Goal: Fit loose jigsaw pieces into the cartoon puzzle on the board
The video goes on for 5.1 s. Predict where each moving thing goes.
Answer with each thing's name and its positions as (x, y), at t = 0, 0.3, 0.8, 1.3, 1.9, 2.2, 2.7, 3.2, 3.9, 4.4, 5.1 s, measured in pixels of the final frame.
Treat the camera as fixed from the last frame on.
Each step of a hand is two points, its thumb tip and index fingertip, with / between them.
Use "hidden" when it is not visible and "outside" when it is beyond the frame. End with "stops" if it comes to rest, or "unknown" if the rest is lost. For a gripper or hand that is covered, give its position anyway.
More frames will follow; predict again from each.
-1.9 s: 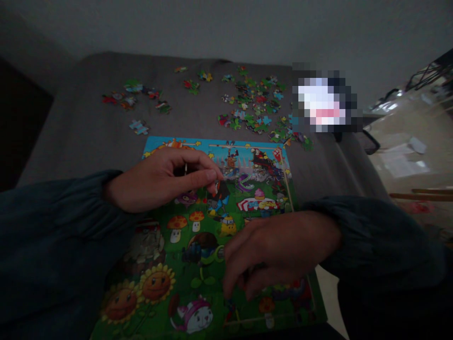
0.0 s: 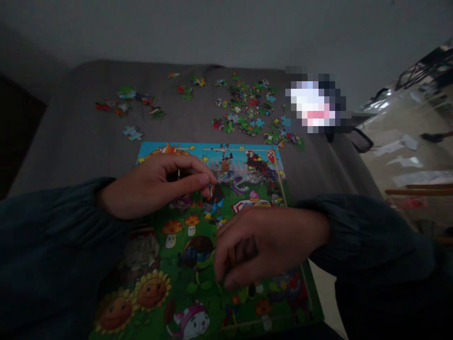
dark green jigsaw piece: (223, 286) (223, 288) (221, 278) (245, 276) (232, 315) (231, 316) (231, 317) (230, 302) stops
right hand: (230, 297)/(219, 291) (226, 300)/(226, 292) (229, 276)/(220, 281) (257, 275)/(253, 285) (260, 323)/(230, 326) (247, 306)/(225, 320) (239, 323)/(216, 329) (234, 289)/(201, 300) (239, 294)/(203, 298) (242, 302)/(204, 299) (339, 216)/(339, 193)

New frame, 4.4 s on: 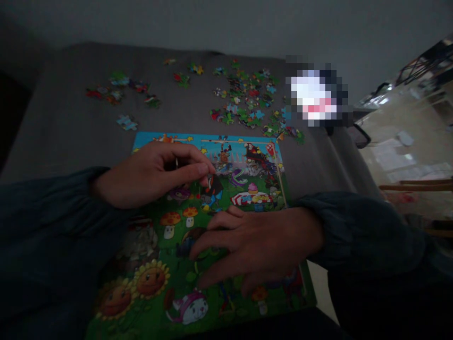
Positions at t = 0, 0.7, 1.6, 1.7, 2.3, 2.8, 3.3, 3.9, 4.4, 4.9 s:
cartoon puzzle board: (205, 225) (205, 225) (202, 223) (202, 220) (203, 209) stops
blue and dark brown jigsaw piece: hidden hidden hidden hidden hidden (211, 164) (218, 172) (258, 117) (242, 130) (247, 133)
right hand: (239, 289)/(202, 287) (335, 208)/(336, 185) (281, 300)/(289, 227) (281, 294)/(288, 222) (300, 208)/(280, 163) (222, 170)/(217, 163) (226, 169)/(213, 169) (260, 109)/(256, 109) (246, 125)/(243, 124) (250, 126)/(245, 119)

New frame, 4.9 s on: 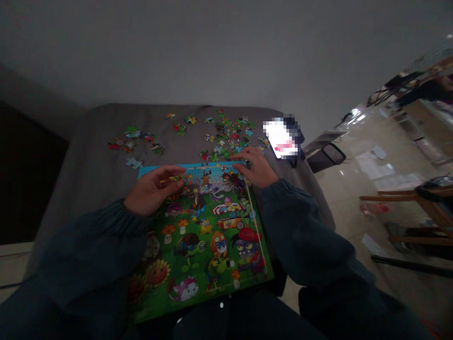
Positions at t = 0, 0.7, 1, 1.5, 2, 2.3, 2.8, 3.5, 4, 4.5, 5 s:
green patterned jigsaw piece: hidden hidden hidden hidden (199, 191) (213, 187) (241, 195) (225, 264) (232, 254) (231, 261) (213, 267)
left hand: (186, 183)/(185, 172) (186, 184)/(185, 173) (186, 184)/(185, 173) (182, 178)/(183, 166) (200, 194)/(201, 175) (196, 184)/(197, 175) (204, 218)/(205, 217) (207, 232)/(217, 229) (206, 226)/(215, 223) stops
right hand: (232, 167)/(229, 161) (233, 173)/(228, 167) (233, 173)/(228, 168) (235, 172)/(233, 169) (206, 196)/(195, 186) (219, 191)/(211, 187) (244, 201)/(243, 193) (230, 272)/(223, 265) (240, 259)/(232, 250) (236, 266)/(229, 261) (214, 280)/(208, 274)

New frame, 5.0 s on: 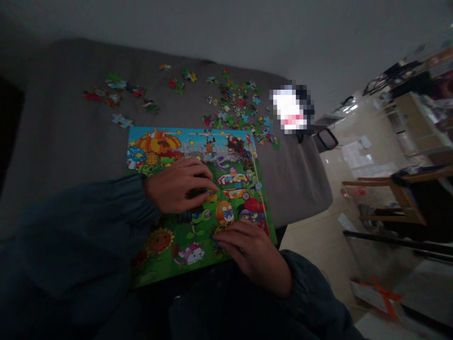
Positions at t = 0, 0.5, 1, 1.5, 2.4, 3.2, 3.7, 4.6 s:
green patterned jigsaw piece: (219, 233) (221, 232) (227, 232) (228, 234) (226, 232) (226, 229) (225, 230) (223, 233)
left hand: (210, 194)/(218, 192) (209, 194)/(218, 192) (205, 248)/(219, 209) (213, 248)/(218, 233) (215, 250)/(224, 229) (204, 245)/(217, 227) (202, 249)/(213, 230) (192, 165)/(188, 169)
right hand: (220, 245)/(213, 240) (227, 251)/(220, 242) (240, 261)/(231, 249) (240, 258)/(231, 248) (235, 262)/(224, 251) (233, 261)/(223, 249) (229, 263)/(220, 251) (253, 141)/(247, 131)

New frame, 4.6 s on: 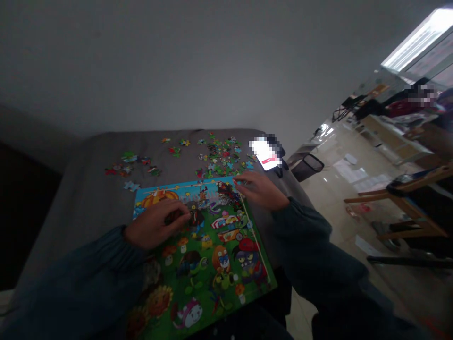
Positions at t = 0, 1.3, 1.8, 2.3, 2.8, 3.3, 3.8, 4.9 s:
bright green jigsaw piece: hidden hidden (214, 166) (202, 223) (200, 220) (200, 218) (194, 279) (195, 281)
left hand: (190, 217)/(187, 220) (182, 195)/(180, 190) (180, 195)/(181, 190) (198, 233)/(200, 222) (196, 230)/(199, 214) (200, 224)/(188, 225) (190, 214)/(194, 213) (195, 220)/(199, 215)
right hand: (238, 188)/(232, 180) (212, 176)/(204, 171) (214, 169)/(214, 169) (210, 233)/(200, 219) (208, 224)/(200, 213) (204, 225)/(198, 217) (202, 277)/(197, 277) (202, 286)/(196, 283)

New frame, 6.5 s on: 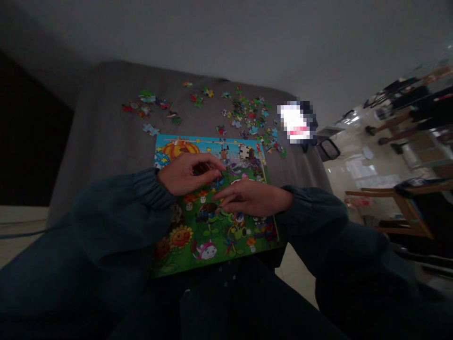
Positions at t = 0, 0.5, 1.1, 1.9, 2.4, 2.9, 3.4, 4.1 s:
bright green jigsaw piece: (218, 207) (207, 213) (205, 214) hidden hidden hidden hidden hidden
small green jigsaw piece: hidden hidden hidden hidden hidden (249, 145) (231, 158) (229, 170)
left hand: (220, 174)/(223, 172) (220, 172)/(223, 171) (221, 172)/(224, 171) (223, 176)/(223, 174) (222, 173)/(222, 172) (220, 171)/(221, 171) (223, 166)/(223, 154) (224, 175)/(224, 168)
right hand: (223, 211)/(207, 203) (215, 219)/(197, 208) (210, 220)/(195, 211) (242, 267)/(230, 239) (289, 156)/(281, 145) (244, 152)/(242, 145) (238, 164)/(236, 167) (237, 176)/(233, 174)

